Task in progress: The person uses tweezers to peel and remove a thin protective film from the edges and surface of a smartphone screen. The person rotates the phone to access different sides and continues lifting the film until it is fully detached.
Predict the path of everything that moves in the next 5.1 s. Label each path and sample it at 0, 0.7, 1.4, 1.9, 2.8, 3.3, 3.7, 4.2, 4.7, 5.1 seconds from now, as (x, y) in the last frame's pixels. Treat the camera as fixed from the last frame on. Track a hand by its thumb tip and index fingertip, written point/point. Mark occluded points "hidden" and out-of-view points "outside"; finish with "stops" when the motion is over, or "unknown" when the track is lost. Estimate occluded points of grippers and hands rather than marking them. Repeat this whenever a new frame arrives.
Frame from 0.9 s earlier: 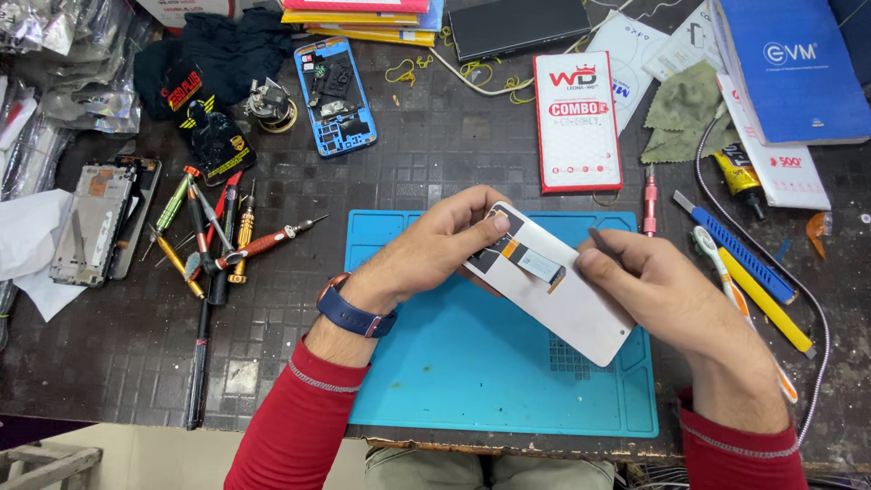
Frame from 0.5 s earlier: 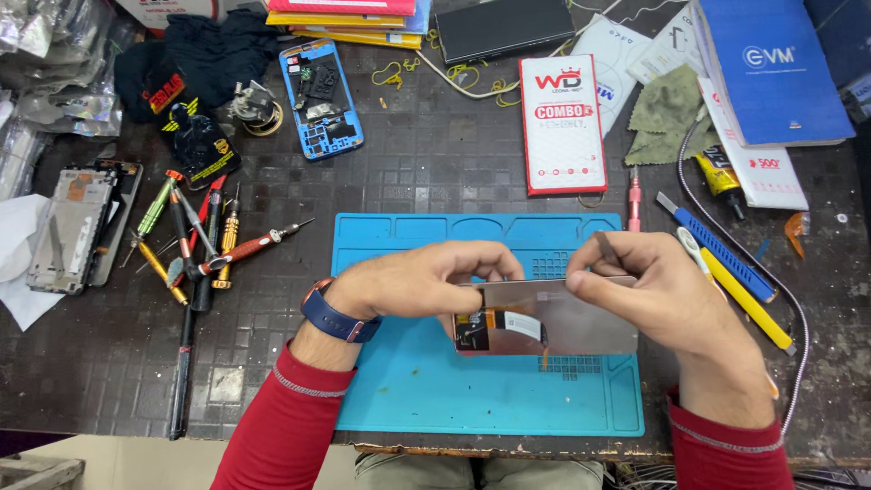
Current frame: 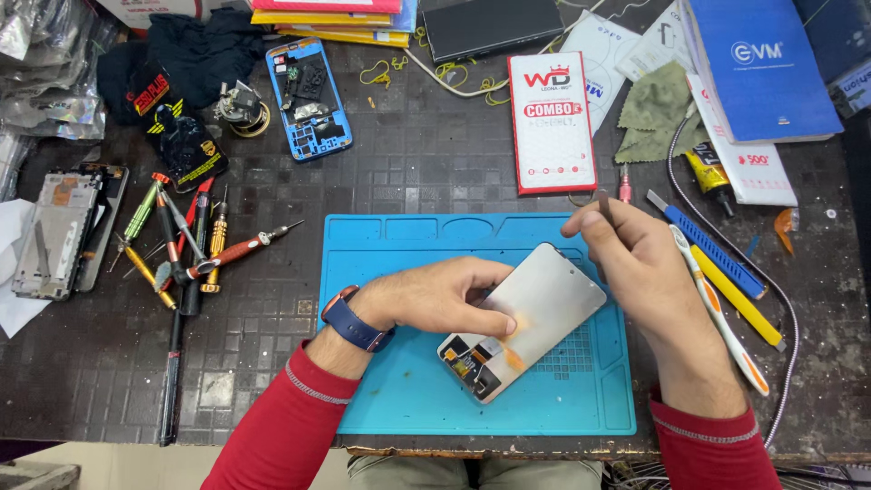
smartphone screen with flex cable: (523, 323) (503, 309) (501, 308) (494, 300) (496, 297) (466, 355) (459, 354) stops
metal tweezers: (606, 212) (607, 246) (605, 246) (593, 230) (593, 220) (584, 234) (564, 284) (561, 290) (558, 286) (555, 282)
left hand: (509, 329)/(527, 312) (496, 318)/(500, 313) (499, 313)/(510, 305) (500, 300)/(513, 289) (490, 308)/(503, 298) (463, 360)/(476, 352) (459, 361)/(469, 356) (457, 361)/(468, 357) (459, 354)/(474, 350) (458, 355)/(473, 346)
right hand: (583, 219)/(566, 237) (583, 265)/(577, 277) (576, 268)/(581, 283) (571, 247)/(570, 258) (573, 236)/(564, 254) (569, 257)/(563, 274) (540, 314)/(541, 316) (539, 324)/(542, 322) (541, 319)/(545, 315) (537, 316)/(547, 314)

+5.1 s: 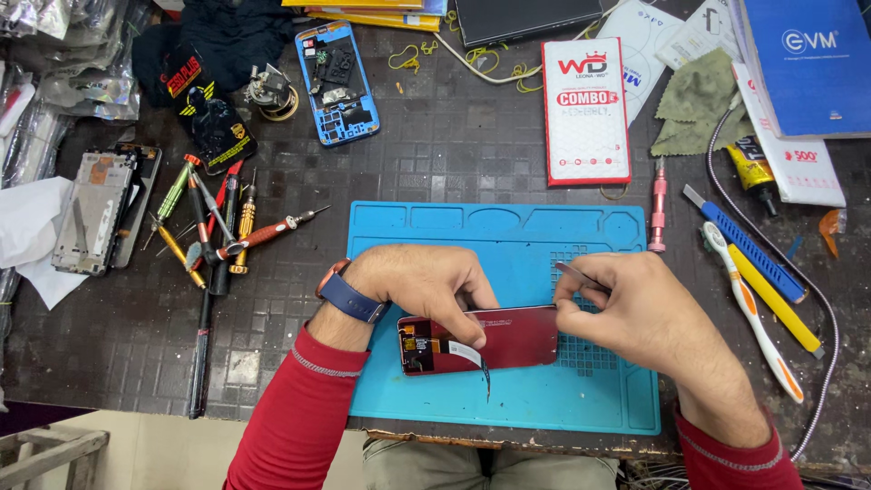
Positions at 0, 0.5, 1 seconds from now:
metal tweezers: (582, 278) (572, 284) (603, 261)
right hand: (562, 312)/(572, 310) (555, 303)/(567, 291) (574, 284)/(577, 277)

